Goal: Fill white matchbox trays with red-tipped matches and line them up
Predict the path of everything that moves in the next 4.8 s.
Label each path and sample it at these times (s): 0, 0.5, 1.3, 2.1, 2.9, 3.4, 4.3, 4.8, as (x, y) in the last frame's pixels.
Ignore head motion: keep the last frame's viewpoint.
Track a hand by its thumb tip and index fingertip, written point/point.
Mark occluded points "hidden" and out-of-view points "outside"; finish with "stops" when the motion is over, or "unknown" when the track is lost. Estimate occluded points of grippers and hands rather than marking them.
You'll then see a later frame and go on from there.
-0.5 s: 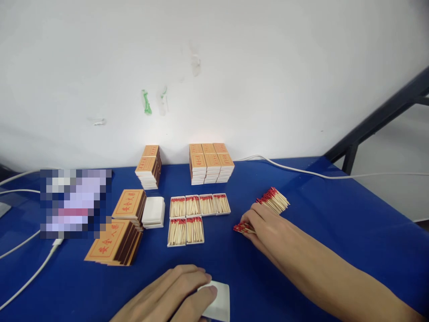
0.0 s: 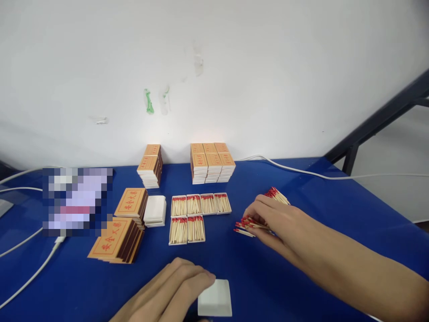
white matchbox tray: hidden hidden (209, 298) (213, 295) (212, 291) (213, 290) (214, 292) (209, 275)
bunch of red-tipped matches: (251, 224) (213, 293) (210, 295) (215, 294) (213, 290) (212, 289) (214, 291) (208, 275)
single red-tipped match: hidden hidden hidden (207, 281) outside stops
right hand: (258, 235)/(250, 241) (213, 287)/(217, 298) (205, 292)/(210, 303) (233, 307)/(224, 292) (231, 287)/(217, 301) (227, 279)/(219, 295) (221, 276)/(224, 288) unknown

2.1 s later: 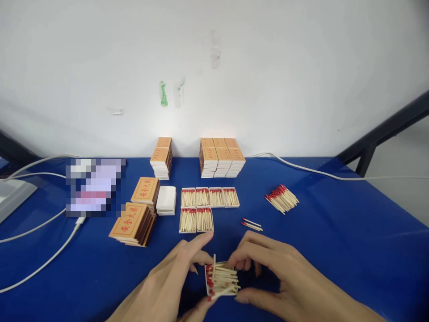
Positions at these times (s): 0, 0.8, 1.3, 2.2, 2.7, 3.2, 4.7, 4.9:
white matchbox tray: (221, 280) (222, 274) (222, 274) (223, 276) (218, 260) (217, 260) (218, 267) (217, 267)
bunch of red-tipped matches: (222, 279) (221, 275) (221, 274) (222, 276) (218, 260) (216, 260) (217, 266) (216, 267)
single red-tipped match: (214, 267) (221, 307) (221, 307) (221, 307) (221, 307) (248, 247) hidden hidden
left hand: (198, 287)/(209, 235) (214, 281)/(214, 234) (208, 282)/(214, 240) (201, 284)/(213, 240) (200, 271)/(210, 237) (198, 271)/(209, 237) (197, 268)/(209, 237) (195, 269)/(208, 238)
right hand: (239, 293)/(231, 278) (238, 274)/(225, 285) (234, 266)/(227, 280) (229, 264)/(232, 274) unknown

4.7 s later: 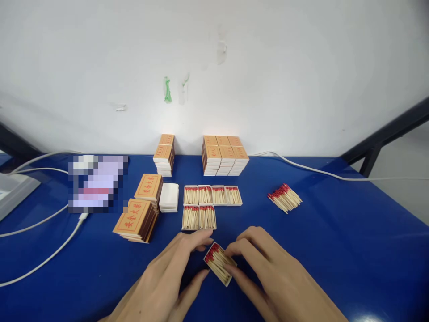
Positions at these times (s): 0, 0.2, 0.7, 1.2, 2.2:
white matchbox tray: (221, 264) (220, 264) (219, 268) (230, 271) (228, 228)
bunch of red-tipped matches: (220, 263) (219, 264) (218, 267) (229, 270) (228, 228)
left hand: (200, 264)/(212, 234) (197, 265)/(211, 235) (226, 267)/(221, 245) (212, 245)/(219, 231) (192, 264)/(206, 239)
right hand: (236, 256)/(229, 264) (227, 253)/(228, 266) (216, 285)/(210, 252) (230, 293)/(218, 256) (235, 237)/(226, 213)

